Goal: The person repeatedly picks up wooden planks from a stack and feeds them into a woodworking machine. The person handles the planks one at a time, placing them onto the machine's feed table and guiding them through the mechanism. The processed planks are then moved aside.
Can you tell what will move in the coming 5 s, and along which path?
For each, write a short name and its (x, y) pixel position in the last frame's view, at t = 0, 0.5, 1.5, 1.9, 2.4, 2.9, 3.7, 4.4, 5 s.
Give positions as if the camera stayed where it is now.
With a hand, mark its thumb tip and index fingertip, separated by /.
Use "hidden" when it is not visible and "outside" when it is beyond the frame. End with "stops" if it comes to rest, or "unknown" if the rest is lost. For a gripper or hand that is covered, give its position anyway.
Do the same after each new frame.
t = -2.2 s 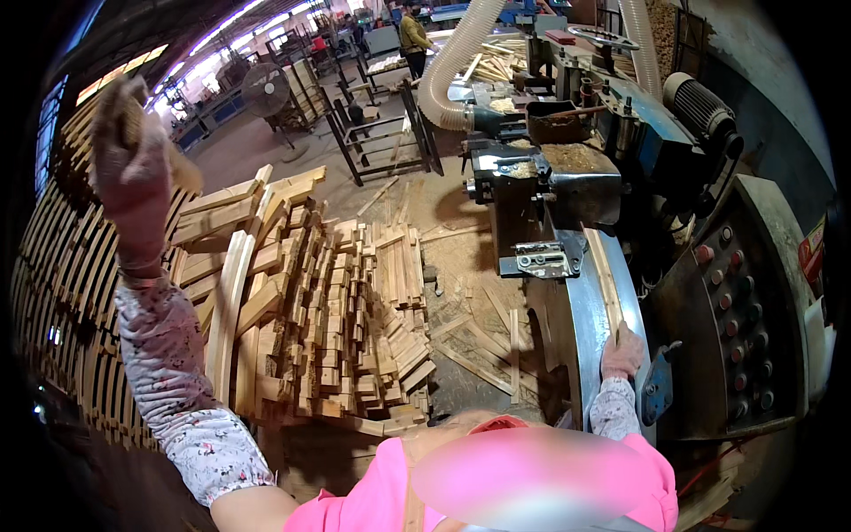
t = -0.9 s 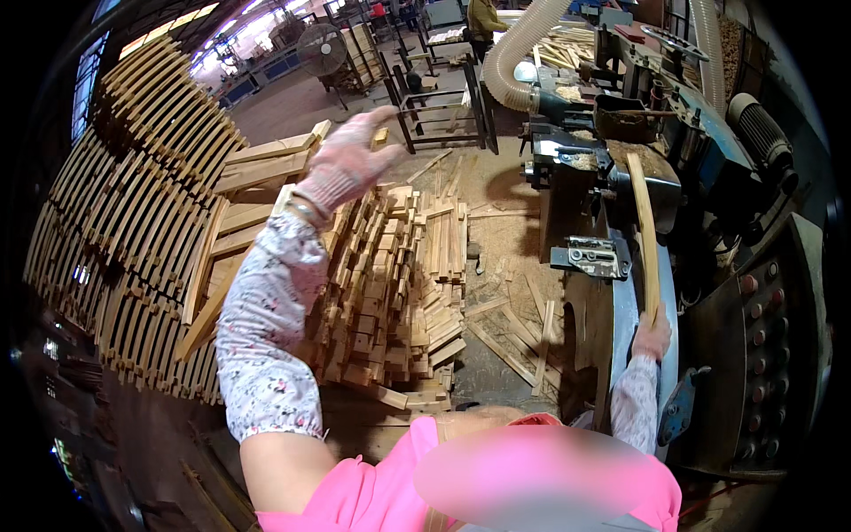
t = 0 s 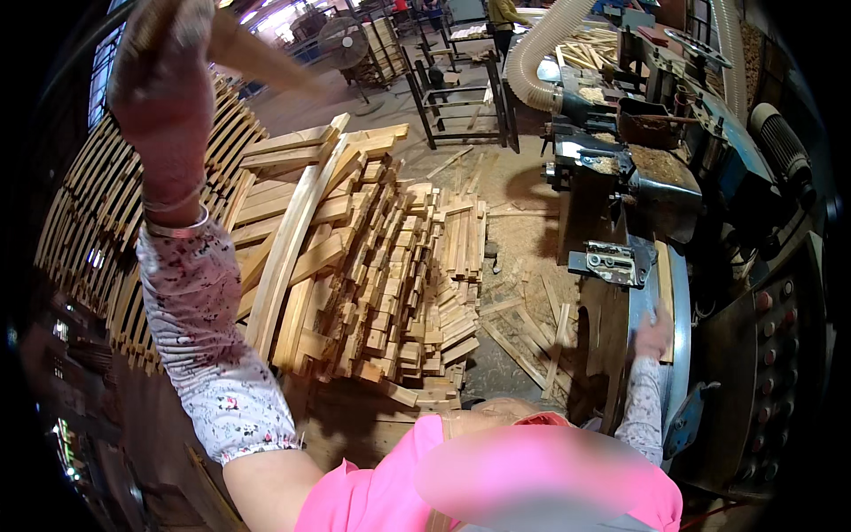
curved wooden plank: (665, 299) (658, 248) hidden hidden hidden hidden hidden hidden hidden
curved wooden plank: (250, 53) (630, 269) (671, 268) hidden hidden hidden hidden hidden hidden
pair of curved wooden planks: hidden (303, 203) (520, 97) (635, 379) (673, 239) (665, 344) (643, 264) hidden hidden
curved wooden plank: hidden hidden hidden hidden hidden (317, 163) (585, 229) (665, 266) hidden
pair of curved wooden planks: (239, 199) (239, 199) (239, 199) (239, 199) (239, 199) (239, 199) (239, 199) (221, 151) (653, 325)
left hand: (185, 32)/(179, 7) (311, 140)/(303, 102) (451, 61)/(463, 42) (624, 276)/(620, 260) (430, 96)/(419, 77) (312, 134)/(316, 121) (328, 138)/(316, 128) (225, 200)/(209, 190) (597, 360)/(598, 341)
right hand: (646, 308)/(659, 296) (624, 352)/(634, 337) (568, 256)/(617, 209) (617, 450)/(648, 435) (662, 320)/(683, 306) (647, 424)/(661, 416) (572, 275)/(574, 263) (656, 292)/(661, 285) (605, 444)/(632, 427)

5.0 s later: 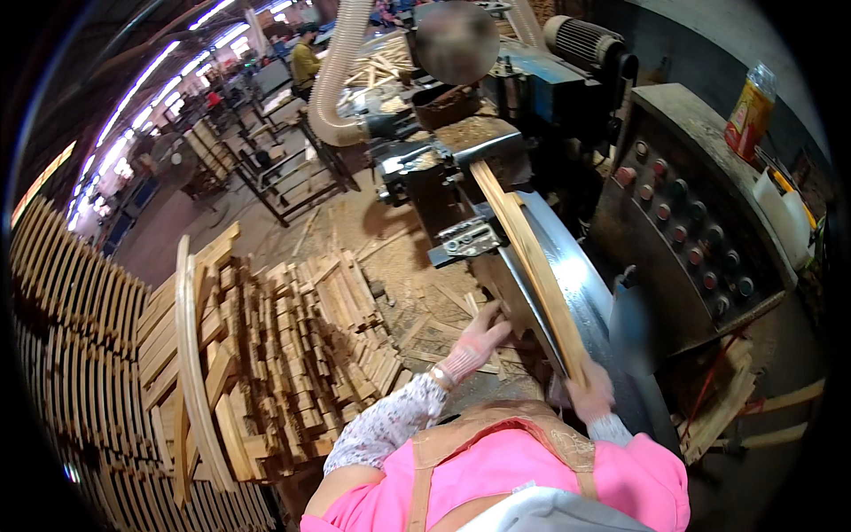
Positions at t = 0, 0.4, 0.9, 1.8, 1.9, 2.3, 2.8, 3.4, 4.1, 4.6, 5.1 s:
pair of curved wooden planks: (535, 266) (554, 238) (555, 274) (532, 234) (532, 234) (532, 234) hidden hidden hidden hidden hidden
curved wooden plank: (198, 366) (198, 366) (191, 317) (144, 226) (215, 249) (467, 247) (542, 250) (530, 237) hidden hidden hidden
bunch of pale wooden planks: (189, 362) (189, 362) (185, 325) (134, 239) (202, 258) (444, 257) (370, 290) (358, 287) (566, 255) (534, 211) (549, 257)
curved wooden plank: (199, 419) (199, 419) (199, 419) (199, 419) (199, 419) (199, 419) (199, 419) (199, 419) (199, 419) (199, 419) (176, 374)
left hand: (502, 325)/(496, 309) (445, 367)/(435, 353) (221, 327)/(180, 305) (139, 198)/(130, 181) (194, 130)/(195, 128) (445, 220)/(443, 219) (397, 297)/(383, 292) (383, 285)/(382, 282) (480, 347)/(473, 336) (249, 400)/(218, 375) (185, 393)/(168, 368)
right hand: (567, 384)/(581, 355) (584, 320)/(595, 302) (591, 350)/(596, 331) (515, 263)/(520, 245) (464, 271)/(465, 241) (527, 349)/(530, 321) (577, 315)/(578, 303) (496, 284)/(499, 264) (593, 340)/(605, 315) (569, 287)/(573, 264) (588, 327)/(592, 311)

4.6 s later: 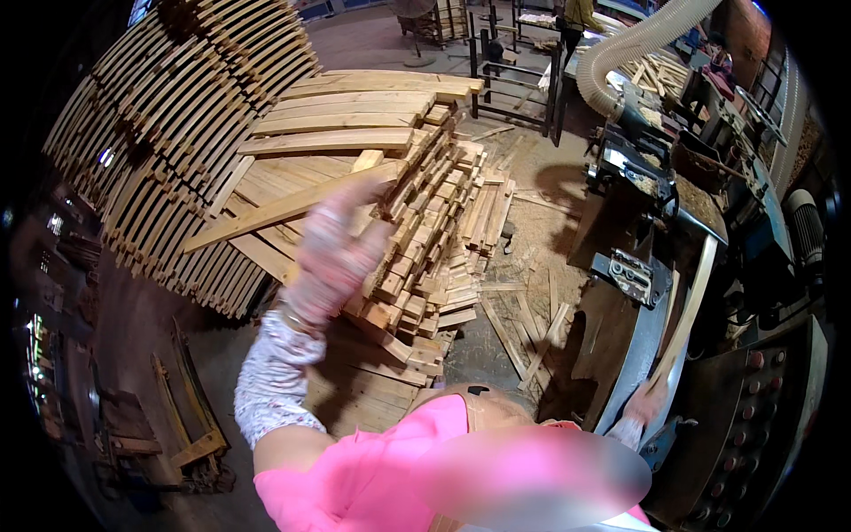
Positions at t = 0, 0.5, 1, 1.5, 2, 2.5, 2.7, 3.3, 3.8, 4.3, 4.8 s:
bunch of pale wooden planks: (687, 313) (662, 354) (669, 316) hidden hidden hidden hidden hidden hidden hidden hidden
curved wooden plank: (286, 210) (316, 145) (366, 133) (629, 274) (714, 319) (640, 389) (636, 414) (666, 336) (666, 336) hidden hidden
curved wooden plank: (326, 141) (326, 141) (326, 141) (326, 141) (326, 141) (341, 121) (336, 118) (485, 149) (646, 329) (668, 322) (682, 284)
curved wooden plank: hidden hidden hidden hidden hidden hidden hidden hidden (404, 75) (401, 70) (604, 226)
left hand: (388, 230)/(381, 184) (304, 166)/(308, 134) (351, 133)/(367, 116) (599, 293)/(620, 293) (547, 227)/(578, 204) (326, 131)/(336, 100) (326, 129)/(339, 101) (501, 179)/(521, 170) (457, 77)/(448, 56) (457, 91)/(454, 82) (524, 163)/(540, 125)
right hand: (646, 388)/(665, 377) (626, 428)/(639, 421) (614, 285)/(633, 260) (583, 415)/(611, 398) (641, 403)/(659, 400) (587, 480)/(609, 474) (574, 501)/(595, 498) (615, 312)/(620, 298) (613, 404)/(632, 395) (656, 331)/(658, 330) (598, 293)/(607, 276)

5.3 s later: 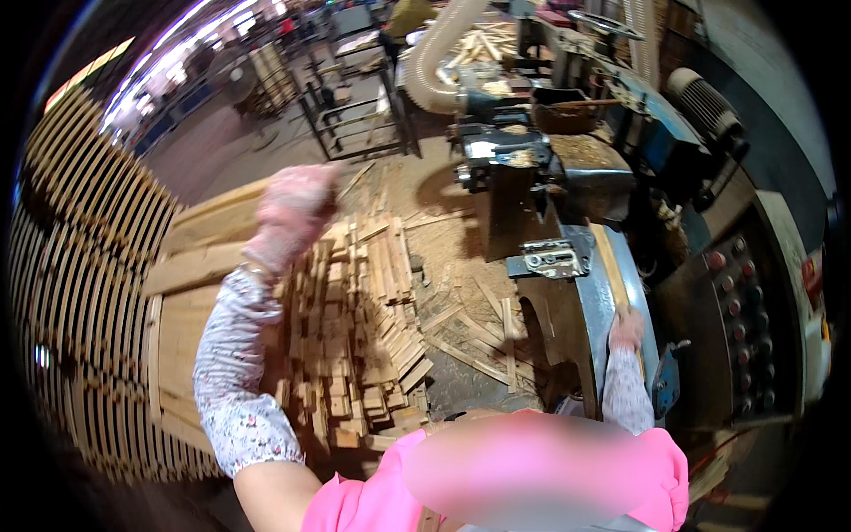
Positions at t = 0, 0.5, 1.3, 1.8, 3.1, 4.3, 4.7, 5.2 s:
curved wooden plank: (617, 286) (608, 260) hidden hidden hidden hidden hidden hidden
curved wooden plank: (246, 219) (493, 237) (625, 286) (625, 286) hidden hidden hidden hidden
curved wooden plank: (206, 266) (206, 266) (230, 247) (549, 269) (611, 269) hidden hidden hidden
curved wooden plank: (206, 277) (206, 277) (232, 270) (417, 243) (664, 238) (607, 266) hidden hidden
curved wooden plank: (254, 375) (254, 375) (254, 375) (254, 375) (260, 286) (337, 282) (619, 326) (609, 271)
curved wooden plank: (223, 201) (223, 201) (223, 201) (223, 201) (223, 201) (223, 201) (231, 198) (192, 166)
left hand: (330, 197)/(334, 170) (417, 300)/(447, 271) (241, 261)/(252, 214) (447, 291)/(466, 257) (269, 283)/(240, 259) (435, 321)/(447, 312) (296, 179)/(286, 169) (224, 152)/(216, 137)
right hand: (618, 319)/(621, 311) (515, 296)/(511, 273) (535, 254)/(535, 242) (580, 360)/(581, 335) (631, 307)/(643, 294) (469, 310)/(453, 285) (623, 394)/(634, 380) (605, 283)/(608, 278)

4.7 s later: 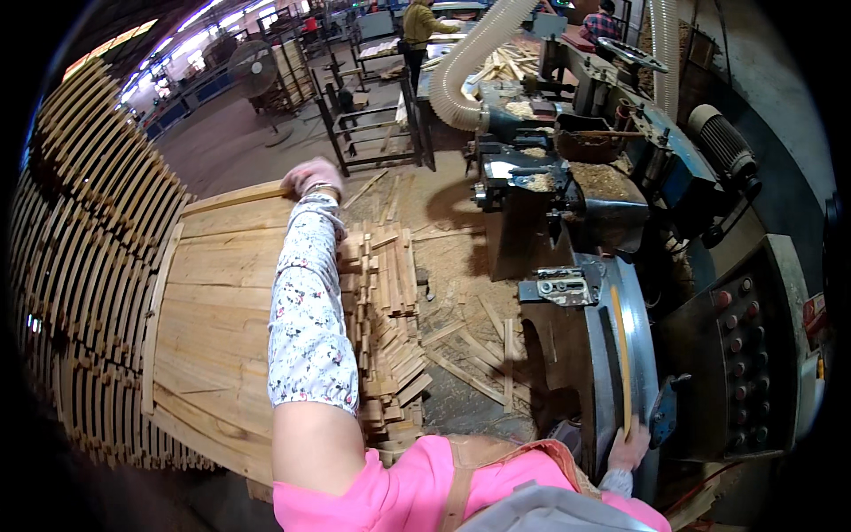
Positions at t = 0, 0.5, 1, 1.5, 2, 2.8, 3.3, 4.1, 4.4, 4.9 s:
curved wooden plank: (622, 359) (617, 305) (638, 287) hidden hidden hidden hidden hidden hidden hidden
curved wooden plank: (253, 194) (221, 156) (530, 294) (624, 376) (628, 283) (619, 310) (619, 296) hidden hidden hidden
thin wooden plank: (156, 317) (156, 317) (156, 317) (156, 317) (156, 317) (192, 272) (563, 298) (624, 332) stops
curved wooden plank: (210, 446) (210, 446) (210, 446) (210, 446) (210, 446) (210, 446) (210, 446) (205, 463) (253, 337) (600, 345)
left hand: (319, 183)/(310, 171) (254, 148)/(246, 130) (535, 389)/(546, 356) (562, 420)/(575, 393) (274, 229)/(257, 200) (189, 289)/(179, 265) (312, 338)/(266, 316) (179, 432)/(171, 424) (329, 370)/(279, 346) (590, 385)/(584, 361)
right hand: (620, 426)/(632, 413) (612, 316)/(616, 312) (510, 324)/(490, 337) (614, 446)/(634, 431) (621, 363)/(634, 351) (620, 329)/(621, 326) (577, 370)/(575, 346) (548, 295)/(545, 281) (437, 425)/(416, 382) (591, 442)/(612, 419)

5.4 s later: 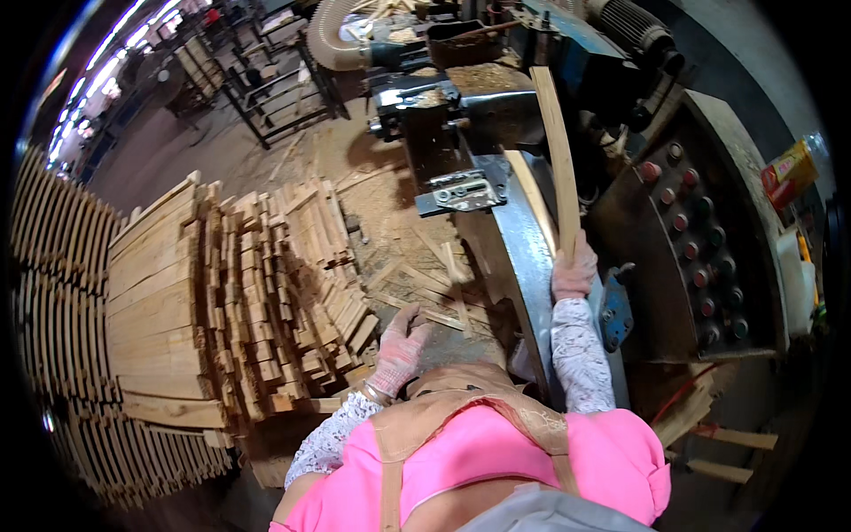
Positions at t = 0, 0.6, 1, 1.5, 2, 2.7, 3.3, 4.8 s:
curved wooden plank: (560, 166) (564, 273) (552, 162) (554, 248) (537, 199) (523, 160) hidden hidden
curved wooden plank: (173, 411) (173, 411) (173, 415) (177, 413) (139, 410) (525, 248) (536, 160) (524, 162)
curved wooden plank: hidden hidden hidden hidden (164, 383) (164, 383) (164, 383) (560, 298)
left hand: (428, 327)/(414, 306) (143, 418)/(142, 423) (154, 403)/(159, 400) (150, 409)/(163, 401) (116, 404)/(109, 393) (430, 269)/(412, 242) (123, 345)/(99, 347) (449, 287)/(429, 249)
right hand: (564, 253)/(580, 231) (575, 353)/(592, 331) (558, 243)/(578, 225) (567, 326)/(579, 306) (551, 251)/(553, 242) (551, 354)/(564, 327) (556, 246)/(568, 228) (570, 382)/(586, 357)

